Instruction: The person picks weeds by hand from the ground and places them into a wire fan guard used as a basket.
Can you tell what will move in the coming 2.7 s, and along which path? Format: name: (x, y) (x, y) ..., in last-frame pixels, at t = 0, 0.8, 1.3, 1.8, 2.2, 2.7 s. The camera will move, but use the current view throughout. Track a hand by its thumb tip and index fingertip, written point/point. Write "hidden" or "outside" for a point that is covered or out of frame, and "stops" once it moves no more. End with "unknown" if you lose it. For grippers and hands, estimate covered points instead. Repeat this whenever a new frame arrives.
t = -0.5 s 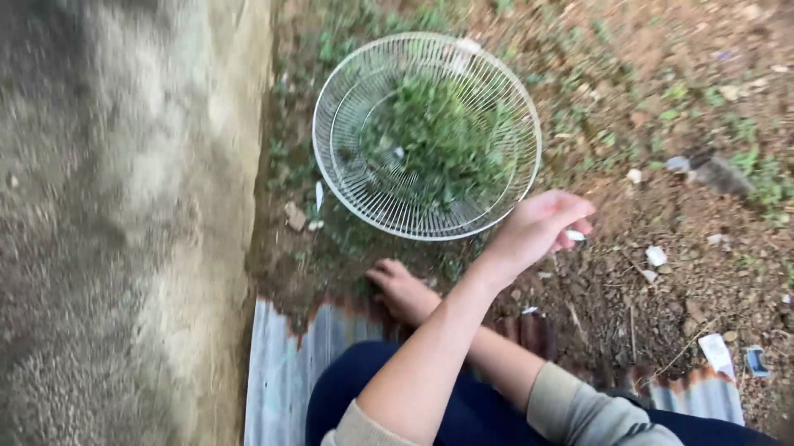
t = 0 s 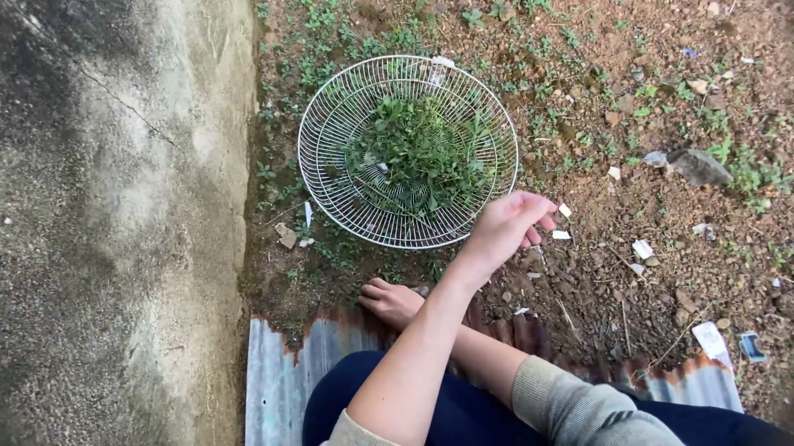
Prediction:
left hand: (546, 204)/(553, 211) (391, 123)/(399, 117) (386, 126)/(390, 117) (400, 132)/(403, 125) (458, 175)/(455, 172) (463, 242)/(450, 228)
right hand: (379, 316)/(360, 296) (381, 269)/(378, 259) (495, 141)/(493, 130) (542, 182)/(545, 160) (590, 306)/(585, 289) (573, 318)/(568, 293)

